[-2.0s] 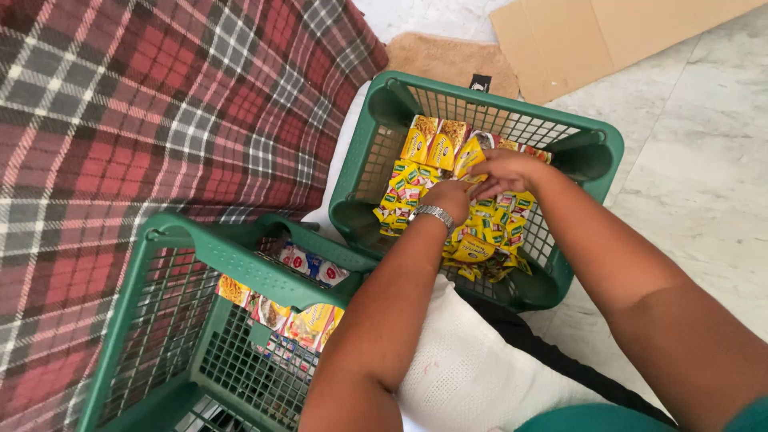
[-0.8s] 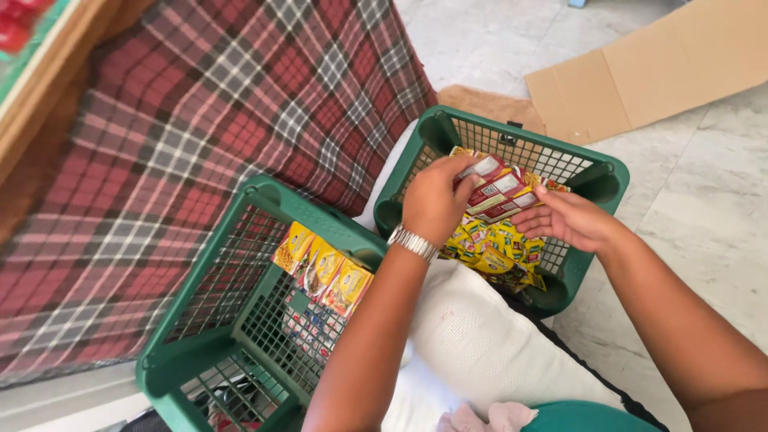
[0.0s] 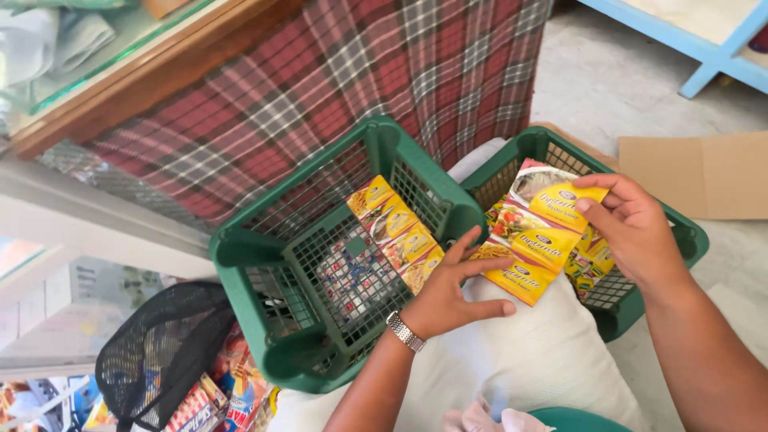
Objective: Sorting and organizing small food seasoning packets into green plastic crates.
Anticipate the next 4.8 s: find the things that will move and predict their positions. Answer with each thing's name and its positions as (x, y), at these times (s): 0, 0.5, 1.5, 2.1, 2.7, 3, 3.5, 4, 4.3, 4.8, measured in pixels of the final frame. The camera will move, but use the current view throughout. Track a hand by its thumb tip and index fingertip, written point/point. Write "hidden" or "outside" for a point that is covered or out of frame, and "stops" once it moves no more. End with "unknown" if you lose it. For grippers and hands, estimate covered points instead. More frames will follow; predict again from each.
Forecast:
yellow seasoning sachet strip: (534, 230) (455, 246) (359, 227) (381, 240) (383, 238) (382, 236) (376, 232) (373, 224) stops
left hand: (507, 310)/(512, 262) (424, 278)/(421, 257) (355, 266)/(346, 251) (382, 276)/(367, 258) (385, 275)/(365, 257) (381, 272)/(361, 251) (379, 266)/(363, 245) (382, 267)/(362, 245) stops
right hand: (583, 203)/(576, 184) (473, 216)/(467, 206) (346, 196)/(336, 193) (385, 234)/(363, 209) (390, 245)/(377, 216) (394, 251)/(378, 218) (389, 251)/(368, 226) (388, 246)/(364, 219) (390, 243)/(363, 219) (392, 241)/(375, 223)

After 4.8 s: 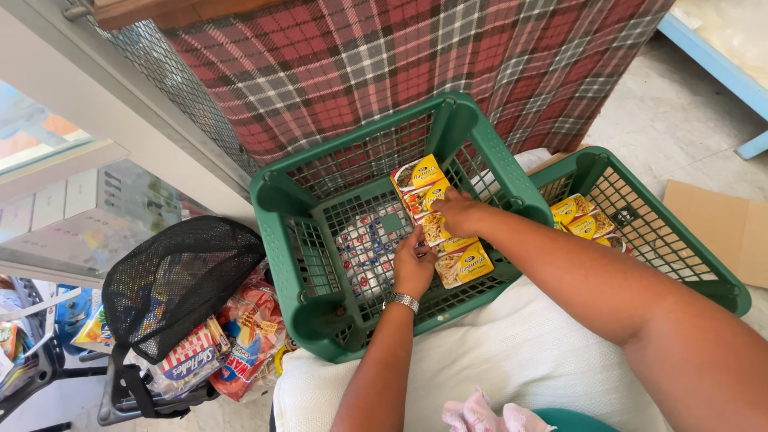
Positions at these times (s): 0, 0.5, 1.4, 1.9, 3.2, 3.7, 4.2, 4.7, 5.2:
yellow seasoning sachet strip: hidden hidden hidden hidden (633, 252) (635, 247) (628, 248) (652, 249) (656, 270)
left hand: (433, 253)/(420, 226) (437, 252)/(420, 227) (438, 251)/(420, 222) (444, 250)/(441, 222) (633, 249)/(647, 238) (637, 262)/(643, 243) (630, 262)/(632, 239) (637, 248)/(653, 239) (672, 262)/(676, 255)
right hand: (448, 228)/(432, 205) (447, 227)/(430, 206) (440, 210)/(421, 186) (557, 171)/(546, 148) (634, 259)/(638, 261) (616, 247)/(637, 257) (623, 250)/(619, 248) (651, 251)/(646, 246) (653, 279)/(643, 264)

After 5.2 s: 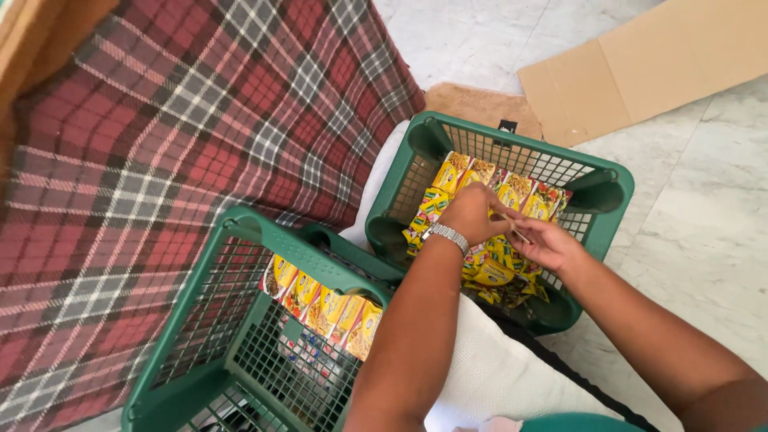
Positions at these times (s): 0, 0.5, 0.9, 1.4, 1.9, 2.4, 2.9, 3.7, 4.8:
yellow seasoning sachet strip: (509, 222) (508, 219) (523, 220) (461, 245) (296, 335) (197, 395) (229, 361) (300, 349) (306, 345)
left hand: (505, 222)/(505, 212) (485, 224)/(502, 204) (499, 243)/(508, 226) (366, 358)/(380, 339) outside outside (234, 429)/(219, 424) (303, 391)/(286, 389) (313, 392)/(291, 380)
right hand: (519, 220)/(503, 210) (501, 235)/(490, 232) (512, 233)/(503, 231) (470, 266)/(458, 251) (319, 363)/(313, 354) outside (202, 361)/(201, 354) (270, 335)/(239, 337) (298, 340)/(280, 328)

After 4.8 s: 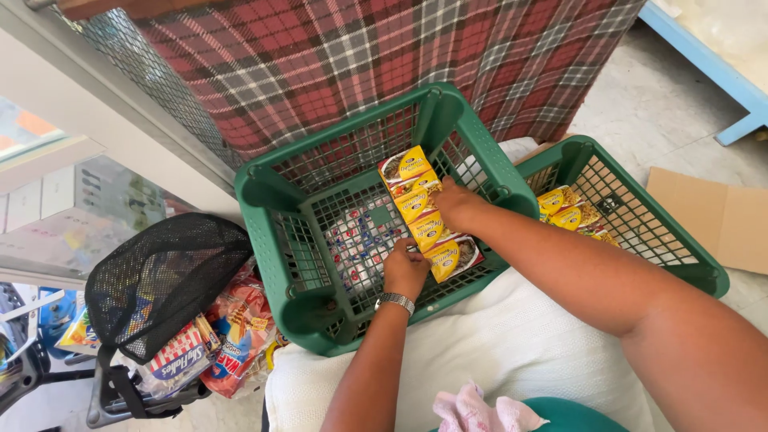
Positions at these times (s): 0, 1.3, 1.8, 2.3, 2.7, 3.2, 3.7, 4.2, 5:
yellow seasoning sachet strip: (428, 230) (432, 231) (433, 229) (443, 229) (444, 225) (466, 217) stops
left hand: (428, 261)/(415, 242) (431, 269)/(411, 220) (434, 269)/(409, 219) (435, 254)/(404, 216) (438, 250)/(413, 212) (508, 205)/(501, 176) (720, 207)/(742, 190) (638, 239)/(654, 231) (623, 251)/(631, 234)
right hand: (451, 216)/(437, 200) (440, 232)/(426, 200) (442, 235)/(427, 198) (446, 180)/(430, 153) (595, 167)/(591, 143) (706, 255)/(708, 239) (706, 237)/(711, 225) (647, 232)/(662, 239) (612, 248)/(628, 254)

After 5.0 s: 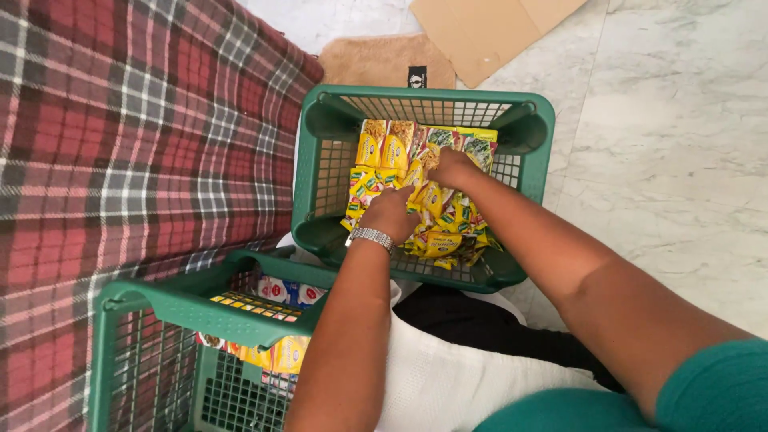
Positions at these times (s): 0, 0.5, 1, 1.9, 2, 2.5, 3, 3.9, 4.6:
yellow sachet strip with greens picture: (420, 175) (413, 179) (408, 182) (411, 172) (412, 170) (415, 176) (379, 236) outside outside
left hand: (420, 219)/(412, 187) (415, 221)/(401, 177) (388, 194)/(394, 188) (393, 182)/(378, 187) (396, 177)/(380, 189) (383, 206)/(368, 170) (320, 292)/(297, 246) outside (268, 421)/(258, 411)
right hand: (426, 177)/(444, 159) (409, 167)/(409, 163) (410, 165)/(405, 159) (428, 163)/(417, 155) (432, 159)/(427, 150) (455, 175)/(452, 157) (446, 209)/(433, 186) outside outside

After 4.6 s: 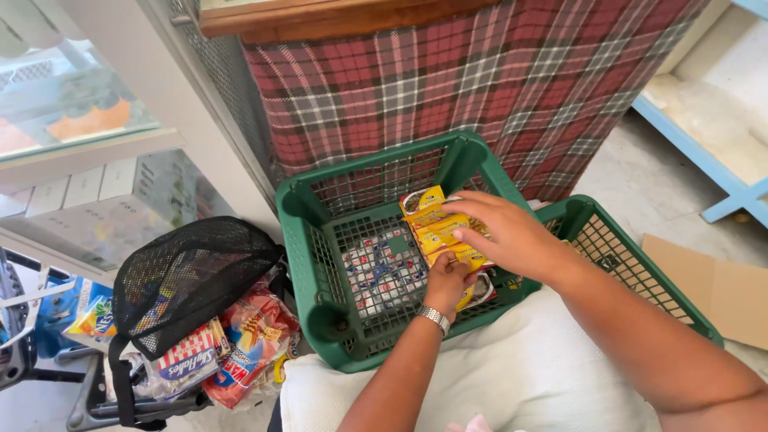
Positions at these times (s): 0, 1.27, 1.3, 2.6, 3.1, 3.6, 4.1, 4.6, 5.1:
yellow sachet strip with greens picture: (449, 236) (440, 228) (440, 228) (440, 227) (437, 223) (437, 222) (436, 220) (435, 215) (435, 213)
left hand: (467, 262)/(464, 253) (436, 259)/(433, 256) (436, 259)/(434, 256) (439, 257)/(435, 253) (439, 258)/(432, 251) (439, 258)/(431, 252) (436, 256)/(430, 251) (434, 254)/(427, 247) (435, 254)/(428, 244)
right hand: (459, 233)/(447, 207) (440, 216)/(438, 192) (440, 216)/(438, 192) (448, 231)/(436, 214) (449, 239)/(438, 217) (450, 238)/(436, 217) (449, 236)/(435, 212) (446, 240)/(435, 210) (444, 245)/(438, 217)

